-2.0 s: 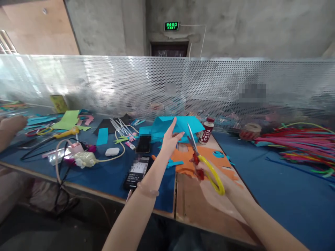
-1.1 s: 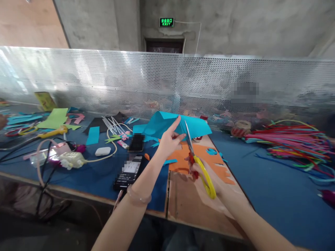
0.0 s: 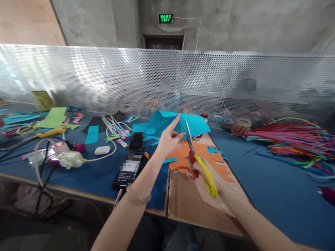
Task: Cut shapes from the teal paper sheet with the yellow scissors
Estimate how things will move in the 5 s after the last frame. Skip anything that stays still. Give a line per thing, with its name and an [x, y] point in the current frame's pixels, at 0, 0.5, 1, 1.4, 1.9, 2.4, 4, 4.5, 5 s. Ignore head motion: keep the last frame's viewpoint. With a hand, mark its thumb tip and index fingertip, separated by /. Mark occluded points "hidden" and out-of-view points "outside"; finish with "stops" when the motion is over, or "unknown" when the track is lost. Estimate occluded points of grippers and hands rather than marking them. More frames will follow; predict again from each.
right hand: [191, 162]/[191, 161] [190, 161]/[191, 161] [191, 162]/[192, 162] [189, 165]/[189, 162] [189, 166]/[189, 163] [190, 165]/[193, 169] [186, 162]/[190, 169] unknown

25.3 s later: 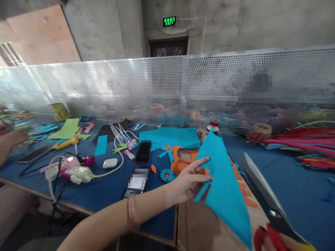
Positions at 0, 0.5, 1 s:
teal paper sheet: [222, 183] [227, 191] [227, 191]
left hand: [212, 179]/[209, 159] [191, 176]/[191, 161] [189, 187]/[184, 167]

